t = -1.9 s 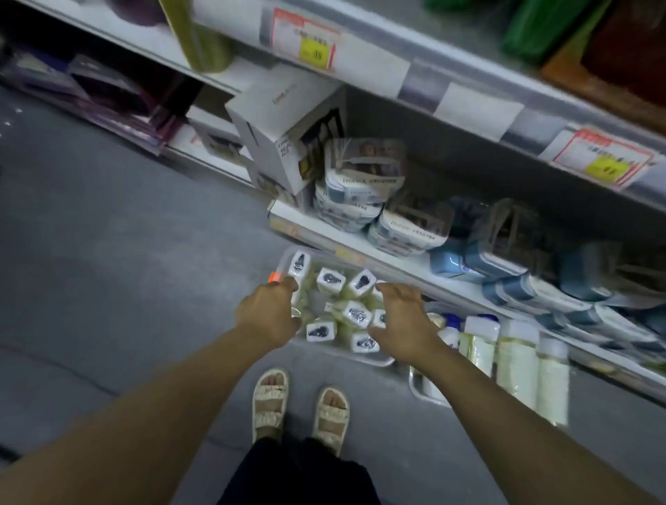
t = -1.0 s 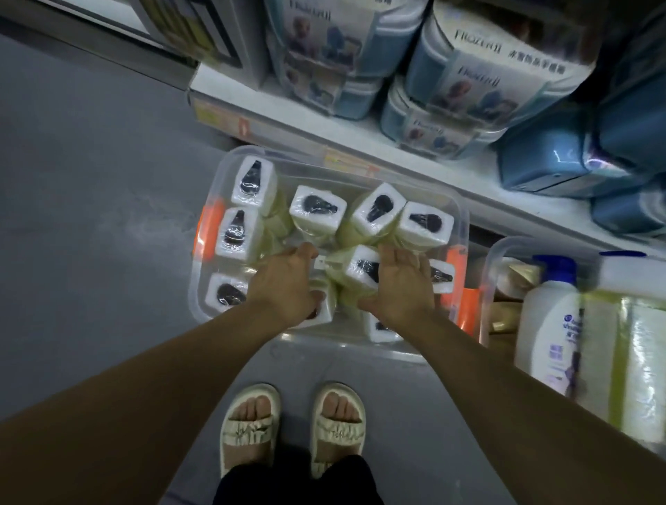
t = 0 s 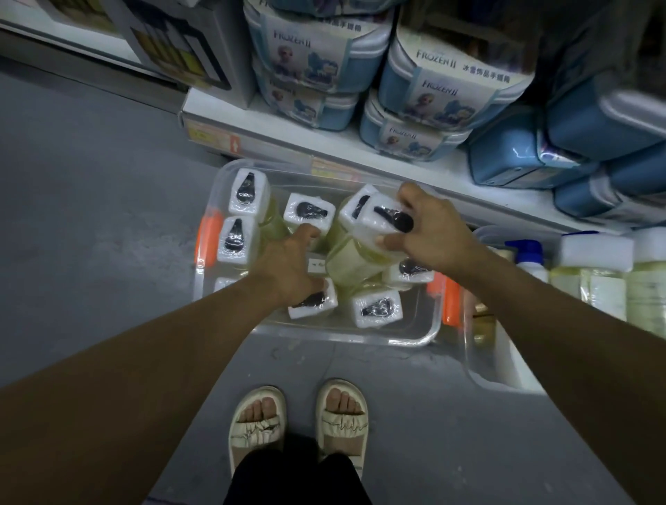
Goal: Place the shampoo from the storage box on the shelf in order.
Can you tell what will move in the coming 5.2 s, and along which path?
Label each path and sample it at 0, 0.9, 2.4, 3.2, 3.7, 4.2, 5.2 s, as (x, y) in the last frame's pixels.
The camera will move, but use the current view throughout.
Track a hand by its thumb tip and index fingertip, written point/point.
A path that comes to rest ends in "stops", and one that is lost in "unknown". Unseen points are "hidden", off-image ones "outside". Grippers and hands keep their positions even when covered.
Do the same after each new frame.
yellow shampoo bottle with white cap: (367, 239) (333, 194) (290, 213) hidden hidden hidden hidden
yellow shampoo bottle with white cap: (373, 305) (373, 305) (398, 261) hidden hidden hidden hidden
left hand: (325, 283)/(318, 230) (337, 268)/(304, 194) (314, 261)/(265, 215) unknown
right hand: (374, 239)/(393, 214) (406, 104)/(382, 136) (404, 225)/(418, 207) unknown

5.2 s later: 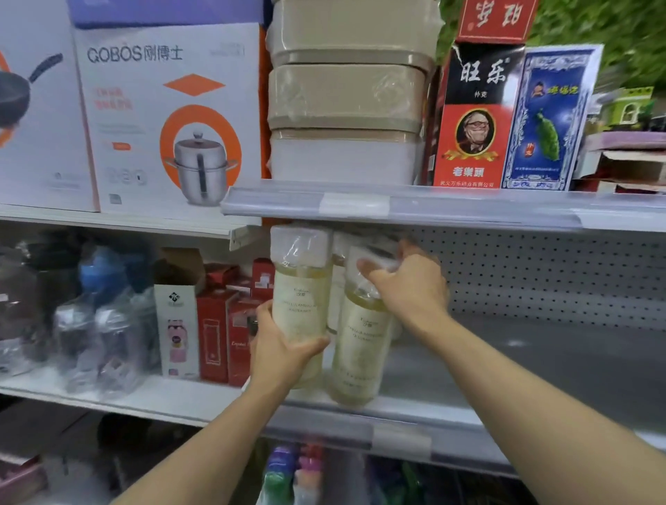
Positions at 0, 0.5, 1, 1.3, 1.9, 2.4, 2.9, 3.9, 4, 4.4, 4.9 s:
yellow shampoo bottle with white cap: (300, 305) (294, 310) (296, 309) (301, 299) (304, 290) (309, 294) (309, 294) hidden hidden hidden hidden
yellow shampoo bottle with white cap: (364, 325) (353, 319) (356, 321) (352, 310) (348, 301) (353, 302) (353, 302) hidden hidden hidden hidden
left hand: (330, 337)/(284, 299) (322, 344)/(284, 306) (319, 349)/(286, 305) (324, 338)/(288, 302) (322, 327)/(289, 295) (302, 360)/(274, 332) (286, 474)/(271, 429) outside outside outside outside
right hand: (358, 256)/(393, 245) (340, 257)/(376, 248) (352, 370)/(387, 325) (355, 351)/(374, 329) (349, 360)/(372, 334) (350, 388)/(359, 342) (333, 492)/(326, 436) outside outside outside outside

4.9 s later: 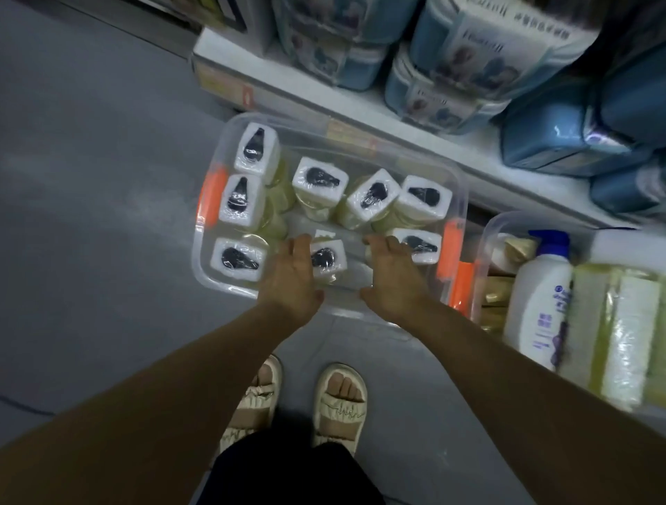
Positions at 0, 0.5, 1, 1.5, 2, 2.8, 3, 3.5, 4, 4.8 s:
yellow shampoo bottle with white cap: (327, 260) (331, 248) (355, 220) (409, 197) (477, 247) (474, 243) (490, 241) outside hidden hidden
yellow shampoo bottle with white cap: (414, 247) (414, 247) (414, 247) (414, 247) (414, 247) (403, 256) (387, 257) (426, 13) hidden hidden
left hand: (320, 291)/(307, 234) (340, 262)/(326, 233) (358, 180)/(340, 174) (419, 98)/(389, 113) (391, 285)/(384, 224) (406, 263)/(397, 235) (395, 254)/(379, 219) outside unknown
right hand: (365, 290)/(364, 238) (360, 278)/(365, 228) (350, 265)/(382, 207) (374, 214)/(419, 166) (457, 240)/(489, 227) (457, 236)/(488, 224) (470, 231)/(503, 218) outside unknown

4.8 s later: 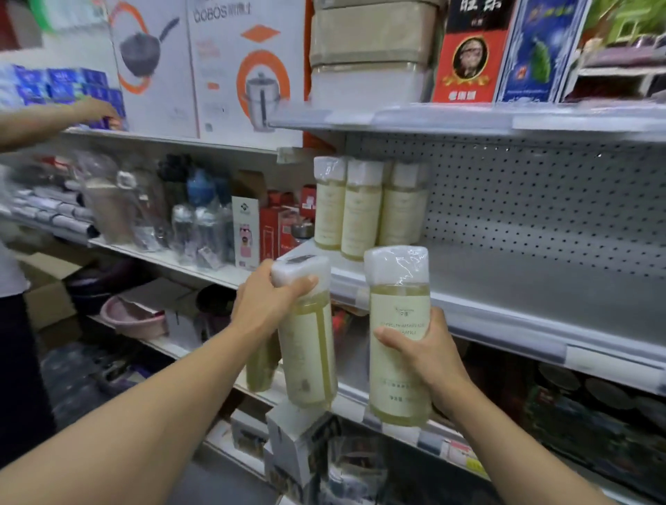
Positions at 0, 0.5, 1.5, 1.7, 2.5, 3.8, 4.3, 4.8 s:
yellow shampoo bottle with white cap: (400, 335) (395, 257) (397, 220) (399, 222) (395, 214) stops
yellow shampoo bottle with white cap: (306, 331) (313, 235) (333, 200) (335, 200) (324, 209) stops
left hand: (315, 272)/(295, 263) (321, 182)/(309, 178) (340, 146)/(324, 154) (344, 147)/(325, 153) (338, 162)/(309, 153) (306, 242)/(308, 206) (308, 241)/(313, 204) (308, 246)/(309, 204)
right hand: (373, 331)/(405, 308) (371, 250)/(406, 239) (380, 217)/(408, 209) (381, 219)/(409, 210) (317, 226)/(345, 212) (306, 245)/(326, 204) (315, 246)/(335, 202) (318, 244)/(338, 201)

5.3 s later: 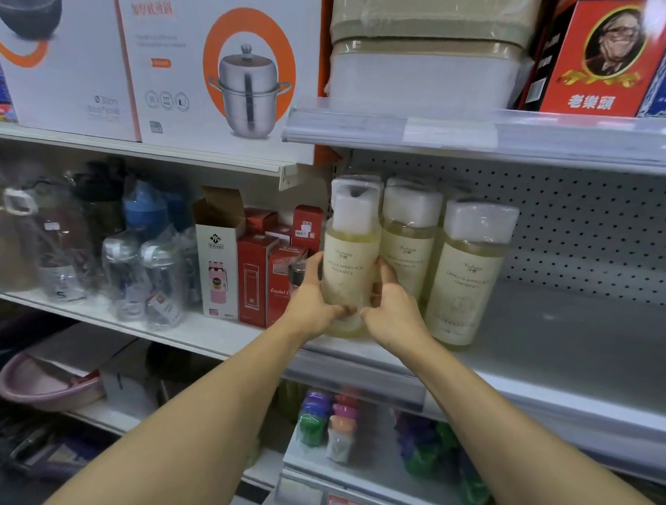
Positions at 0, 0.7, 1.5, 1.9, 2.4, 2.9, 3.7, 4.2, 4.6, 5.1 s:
left hand: (356, 309)/(327, 251) (359, 308)/(323, 253) (334, 333)/(316, 283) (333, 381)/(307, 324) outside/(338, 486) outside outside outside outside outside
right hand: (357, 308)/(375, 251) (359, 311)/(372, 251) (381, 381)/(374, 303) (404, 433)/(390, 347) outside/(421, 483) outside outside outside outside outside

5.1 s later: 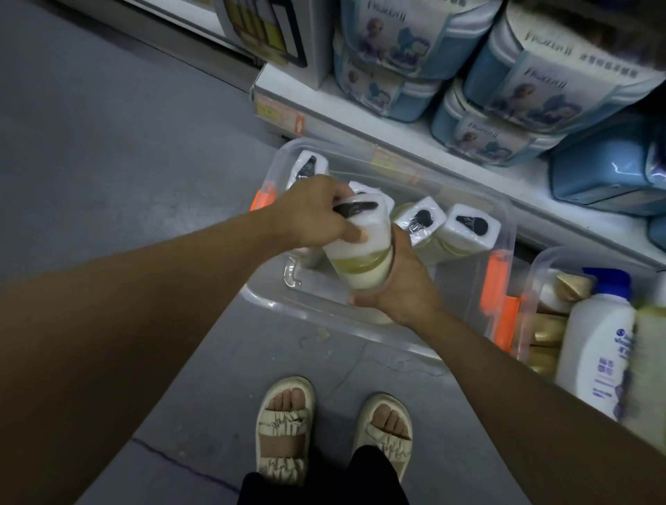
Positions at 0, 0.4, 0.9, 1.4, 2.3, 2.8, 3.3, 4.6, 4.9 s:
yellow shampoo bottle with white cap: (361, 250) (450, 222) (480, 201) (422, 220) (389, 241) (416, 231) hidden hidden hidden
yellow shampoo bottle with white cap: (307, 255) (307, 255) (307, 243) (307, 231) (309, 241) (327, 221) (361, 15) hidden hidden
left hand: (364, 237)/(356, 223) (424, 169)/(416, 156) (441, 128)/(414, 132) (302, 264)/(285, 207) (322, 244)/(301, 214) (336, 199)/(315, 166) outside unknown
right hand: (342, 300)/(380, 223) (381, 259)/(408, 213) (387, 263)/(412, 214) (385, 249)/(414, 211) (373, 257)/(400, 222) (387, 247)/(417, 213) (518, 115)/(577, 42) unknown

